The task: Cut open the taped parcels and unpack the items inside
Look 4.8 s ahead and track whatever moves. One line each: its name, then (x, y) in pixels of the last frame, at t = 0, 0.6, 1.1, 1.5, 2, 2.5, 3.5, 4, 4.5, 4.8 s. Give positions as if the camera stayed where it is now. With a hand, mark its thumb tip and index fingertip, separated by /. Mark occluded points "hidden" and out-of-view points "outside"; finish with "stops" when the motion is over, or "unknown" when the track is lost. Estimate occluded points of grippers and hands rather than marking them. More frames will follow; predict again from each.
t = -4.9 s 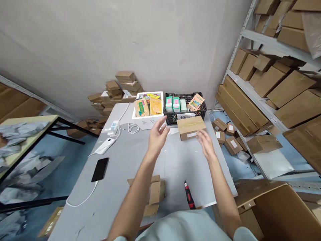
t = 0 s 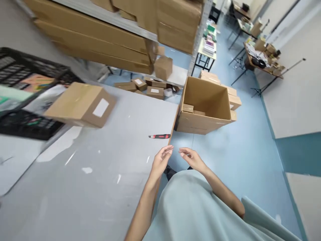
taped cardboard parcel with two white labels: (188, 108) (188, 108) (188, 108) (188, 108) (188, 108) (188, 108) (180, 108) (182, 114) (196, 118) (200, 106)
left hand: (173, 150)/(172, 147) (219, 132)/(216, 134) (212, 117)/(210, 119) (204, 106)/(204, 108) (196, 104)/(196, 105) (187, 112)/(184, 108) (185, 114)/(182, 108) (189, 120)/(185, 119) (198, 114)/(196, 115) (202, 104)/(199, 104)
right hand: (180, 154)/(177, 150) (217, 133)/(212, 131) (209, 118)/(205, 117) (203, 106)/(201, 106) (195, 111)/(194, 111) (189, 114)/(189, 110) (185, 107)/(187, 104) (188, 117)/(189, 110) (198, 116)/(201, 112) (203, 105)/(207, 99)

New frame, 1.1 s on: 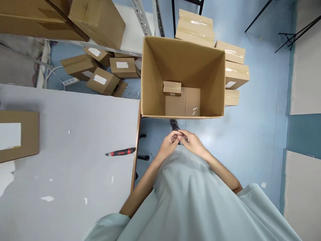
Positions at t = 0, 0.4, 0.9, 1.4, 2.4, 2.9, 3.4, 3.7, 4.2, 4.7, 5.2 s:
taped cardboard parcel with two white labels: (172, 88) (172, 88) (172, 88) (172, 88) (164, 88) (167, 96) (184, 103) (184, 90) (136, 107) (92, 176) (86, 183)
left hand: (183, 137)/(181, 136) (175, 110)/(177, 111) (170, 96)/(172, 96) (169, 97)/(166, 90) (170, 98)/(166, 88) (175, 106)/(171, 105) (184, 101)/(182, 101) (182, 94)/(178, 92) (138, 131)/(116, 132) (77, 212)/(74, 209) (52, 219)/(48, 215)
right hand: (178, 138)/(175, 132) (173, 110)/(172, 106) (171, 107)/(170, 106) (174, 99)/(174, 92) (169, 88)/(172, 81) (174, 103)/(175, 91) (182, 105)/(189, 97) (182, 95)/(191, 83) (142, 130)/(134, 99) (87, 210)/(66, 189) (87, 206)/(78, 194)

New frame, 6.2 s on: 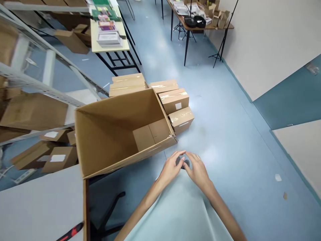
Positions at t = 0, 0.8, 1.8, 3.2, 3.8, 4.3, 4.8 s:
long taped cardboard parcel: hidden hidden (155, 92) (155, 92) (154, 92) (161, 67) (149, 39)
left hand: (183, 157)/(187, 152) (193, 95)/(195, 94) (187, 58)/(187, 60) (161, 82)/(162, 84) (162, 90)/(162, 91) unknown
right hand: (185, 163)/(182, 154) (201, 95)/(200, 95) (189, 57)/(185, 59) (153, 81)/(152, 83) (152, 95)/(148, 96) (155, 63)/(155, 63) (149, 29)/(153, 37)

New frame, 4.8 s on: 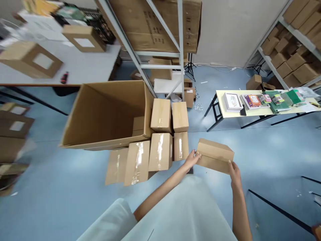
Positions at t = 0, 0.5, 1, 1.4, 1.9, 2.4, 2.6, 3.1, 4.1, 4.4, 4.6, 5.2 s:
taped cardboard parcel with white label: (84, 38) (84, 38) (84, 38) (84, 38) (84, 38) (84, 38) (84, 38) (84, 38) (75, 41) (73, 42) (61, 44) (51, 52)
taped cardboard parcel with two white labels: (31, 60) (31, 60) (31, 60) (31, 60) (31, 60) (31, 60) (31, 60) (31, 60) outside outside outside (8, 74)
long taped cardboard parcel: (215, 156) (154, 207) outside outside outside outside outside outside outside stops
left hand: (202, 153)/(198, 148) (124, 202)/(125, 187) outside outside outside outside outside outside outside outside outside outside
right hand: (228, 160)/(226, 163) (183, 214)/(187, 190) outside/(34, 216) outside outside outside outside (7, 45)/(17, 47) (70, 32)/(81, 29) (69, 41)/(82, 43) (58, 39)/(71, 39) (44, 51)/(62, 50)

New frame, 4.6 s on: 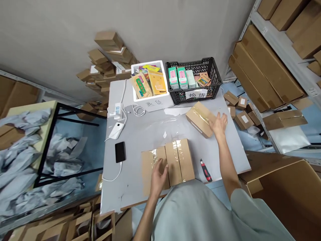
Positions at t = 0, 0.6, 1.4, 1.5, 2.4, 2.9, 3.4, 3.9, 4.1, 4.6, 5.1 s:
taped cardboard parcel with white label: (202, 119) (205, 136) (202, 142) (202, 142) (202, 142) (208, 136) (207, 138) stops
taped cardboard parcel with two white labels: (154, 170) (158, 165) (160, 163) (161, 162) (163, 162) (171, 145) (162, 149) (158, 151) (159, 162) (156, 172) (147, 177)
long taped cardboard parcel: (180, 161) (180, 161) (180, 161) (180, 161) (183, 159) (190, 143) stops
red and black utility knife: (206, 171) (206, 171) (214, 173) (223, 169) (201, 149) stops
left hand: (168, 165)/(163, 159) (162, 170)/(144, 167) (160, 174)/(146, 168) (160, 174)/(146, 168) (165, 187)/(148, 171) (174, 169)/(157, 154) (172, 168)/(159, 156) (154, 173)/(143, 162) (147, 183)/(142, 168) (132, 182)/(132, 169) (131, 211)/(132, 192)
right hand: (208, 119)/(216, 113) (204, 139)/(216, 131) (216, 175)/(216, 173) (222, 170)/(223, 170) (190, 176)/(191, 161) (198, 161)/(199, 150) (179, 174)/(179, 165) (171, 178)/(171, 169) (167, 172)/(171, 158) (164, 180)/(172, 167) (155, 192)/(163, 179)

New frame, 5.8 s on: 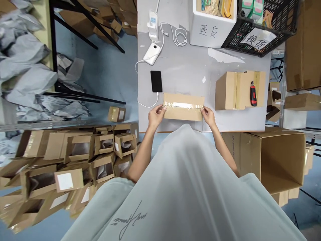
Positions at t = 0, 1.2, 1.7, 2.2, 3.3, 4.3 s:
left hand: (166, 107)/(164, 105) (167, 109)/(165, 108) (168, 119)/(166, 113) (167, 109)/(166, 108) (166, 107)/(168, 113) (173, 109)/(169, 107)
right hand: (200, 108)/(200, 107) (200, 109)/(198, 106) (199, 118)/(197, 114) (202, 108)/(202, 107) (196, 115)/(198, 109) (200, 111)/(196, 106)

